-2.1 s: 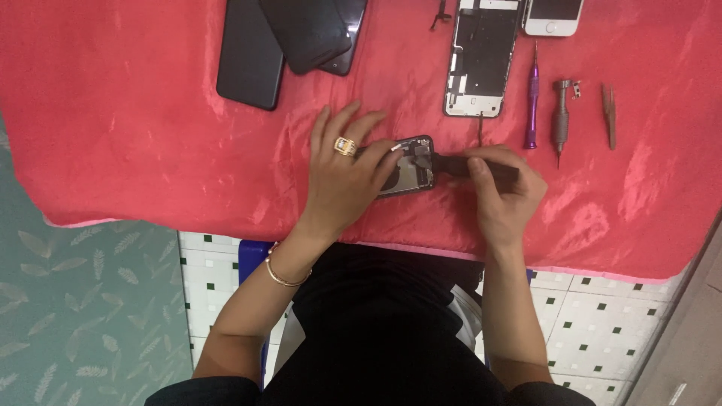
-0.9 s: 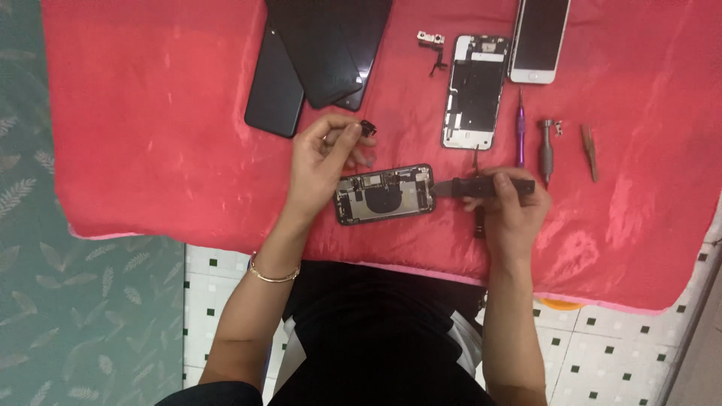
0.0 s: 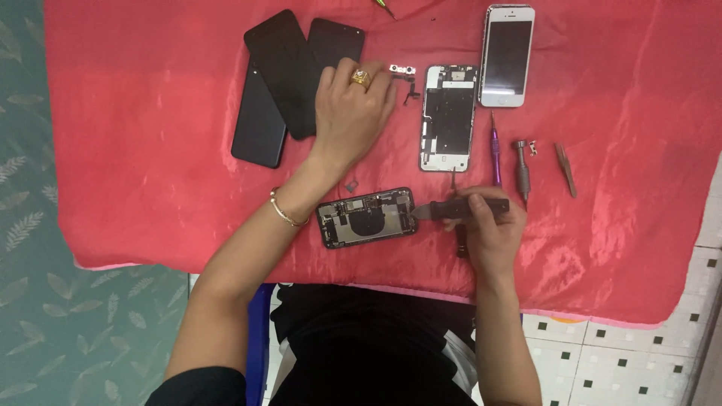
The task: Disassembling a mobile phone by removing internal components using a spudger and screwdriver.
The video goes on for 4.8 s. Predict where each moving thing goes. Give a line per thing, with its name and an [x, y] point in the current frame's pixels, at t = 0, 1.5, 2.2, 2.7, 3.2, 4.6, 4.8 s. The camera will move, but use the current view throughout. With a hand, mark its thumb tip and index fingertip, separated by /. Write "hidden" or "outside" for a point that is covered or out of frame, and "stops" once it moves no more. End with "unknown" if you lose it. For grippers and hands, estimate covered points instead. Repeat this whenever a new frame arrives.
black flat pry tool: [459, 209] [457, 207] [450, 207] [446, 205] [448, 205] [421, 217] [418, 214]
left hand: [389, 73]/[383, 79] [346, 214]/[346, 200] [350, 209]/[347, 199] [365, 210]/[367, 200] [359, 210]/[362, 199] [354, 212]/[374, 197] [353, 212]/[373, 197]
right hand: [471, 196]/[460, 194] [471, 205]/[470, 202] [467, 204]/[466, 202] [465, 204]/[463, 203] [464, 202]/[462, 201] [433, 215]/[433, 211] [429, 213]/[426, 208]

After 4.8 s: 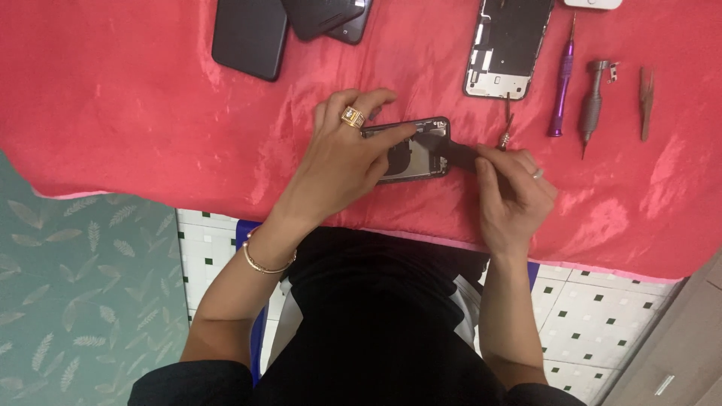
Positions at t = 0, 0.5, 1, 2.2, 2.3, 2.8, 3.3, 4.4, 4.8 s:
open phone chassis: [398, 151] [396, 153] [397, 151] [384, 153] [383, 154] [384, 154] [377, 171] [389, 123] [394, 120]
black flat pry tool: [465, 157] [462, 158] [459, 162] [474, 160] [476, 158] [568, 138] [555, 131] stops
SIM card tray: [373, 114] [373, 114] [373, 114] [373, 114] [373, 114] [373, 114] [373, 114] outside outside
left hand: [379, 149]/[408, 132] [378, 150]/[408, 131] [379, 146]/[404, 126] [347, 147]/[346, 133] [343, 152]/[340, 128] [327, 163]/[318, 146] [320, 160]/[324, 139] [383, 48]/[397, 35] [380, 100]/[388, 54]
right hand: [478, 156]/[476, 150] [471, 158]/[470, 152] [466, 164]/[465, 159] [475, 163]/[475, 157] [479, 162]/[479, 156] [573, 162]/[581, 151] [481, 185]/[489, 175] outside [479, 148]/[503, 132]

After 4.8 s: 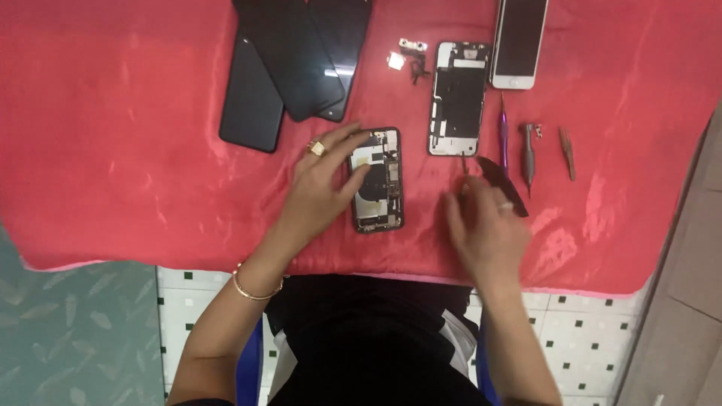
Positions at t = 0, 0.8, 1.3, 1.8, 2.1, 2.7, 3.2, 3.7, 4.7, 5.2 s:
open phone chassis: [377, 180] [372, 203] [362, 194] [355, 186] [354, 185] [351, 187] [352, 191] stops
black screwdriver with silver collar: [466, 195] [444, 206] [401, 169] [394, 162] [391, 160] [376, 160] [366, 159] [367, 155] [360, 159] [352, 151]
left hand: [364, 166]/[369, 133] [357, 180]/[357, 161] [347, 166]/[349, 155] [343, 160]/[343, 152] [343, 156]/[344, 148] [341, 158]/[340, 152] [342, 164]/[341, 154] [342, 170]/[340, 156] [340, 170]/[339, 159] [345, 170]/[344, 153]
right hand: [446, 197]/[462, 184] [427, 211]/[432, 189] [397, 177]/[395, 165] [393, 170]/[392, 159] [393, 165]/[388, 156] [380, 161]/[397, 169] [398, 164]/[369, 161] [363, 150]/[396, 173] [365, 160]/[358, 159] [353, 161]/[356, 150]

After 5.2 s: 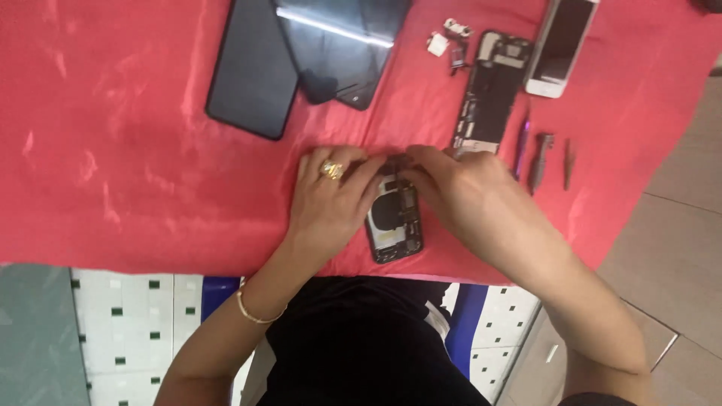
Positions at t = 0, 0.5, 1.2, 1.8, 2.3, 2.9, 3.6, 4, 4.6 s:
black screwdriver with silver collar: [415, 167] [414, 171] [415, 172] [421, 173] [425, 172] [426, 175] [481, 171] [548, 166] [573, 148]
left hand: [380, 177]/[381, 157] [378, 176]/[380, 159] [363, 176]/[369, 160] [362, 174]/[369, 161] [364, 175]/[368, 162] [364, 176]/[368, 162] [369, 174]/[373, 161] [446, 170]/[442, 144] [534, 136]/[519, 134]
right hand: [407, 176]/[409, 161] [411, 177]/[415, 178] [409, 180]/[402, 171] [414, 175]/[413, 172] [415, 171]/[416, 172] [425, 176]/[415, 177] [464, 176]/[464, 163] [537, 172]/[546, 158] [567, 154]/[571, 147]

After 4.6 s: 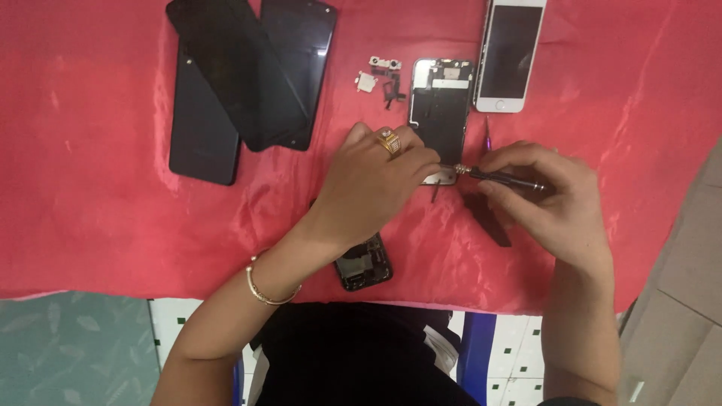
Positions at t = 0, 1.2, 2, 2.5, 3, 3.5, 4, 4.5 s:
black screwdriver with silver collar: [489, 176] [539, 135] [408, 204] [360, 204] [359, 203] [360, 202] [367, 215] [368, 219]
left hand: [440, 168]/[428, 166] [430, 101]/[433, 96] [312, 208]/[302, 192] [302, 201]/[297, 192] stops
right hand: [483, 183]/[486, 175] [531, 141]/[538, 132] [399, 208]/[400, 198] [354, 206]/[356, 200] [355, 206]/[355, 199] [356, 205]/[357, 200] [362, 219]/[362, 210] [364, 220]/[362, 212]

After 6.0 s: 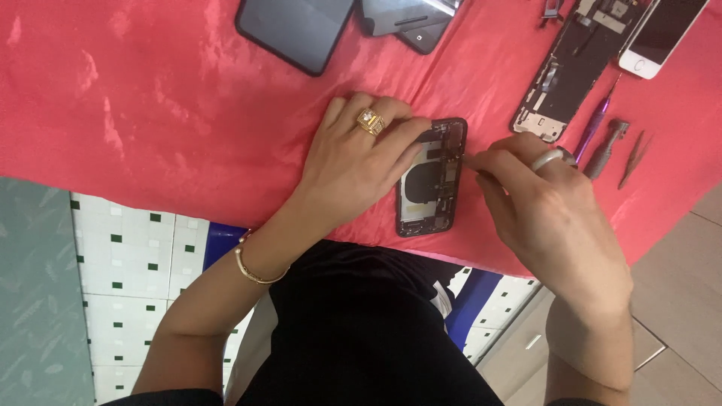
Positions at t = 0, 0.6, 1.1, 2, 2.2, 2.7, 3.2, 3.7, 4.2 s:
black screwdriver with silver collar: [487, 173] [491, 173] [496, 173] [497, 179] [497, 175] [499, 183] [505, 183] [500, 179] [500, 178]
right hand: [479, 175]/[471, 161] [484, 175]/[479, 165] [480, 173]/[485, 154] [494, 175]/[480, 169] [479, 176]/[486, 162] [499, 177]/[480, 179] [494, 183]/[492, 178] [493, 178]/[486, 173] [492, 177]/[485, 173]

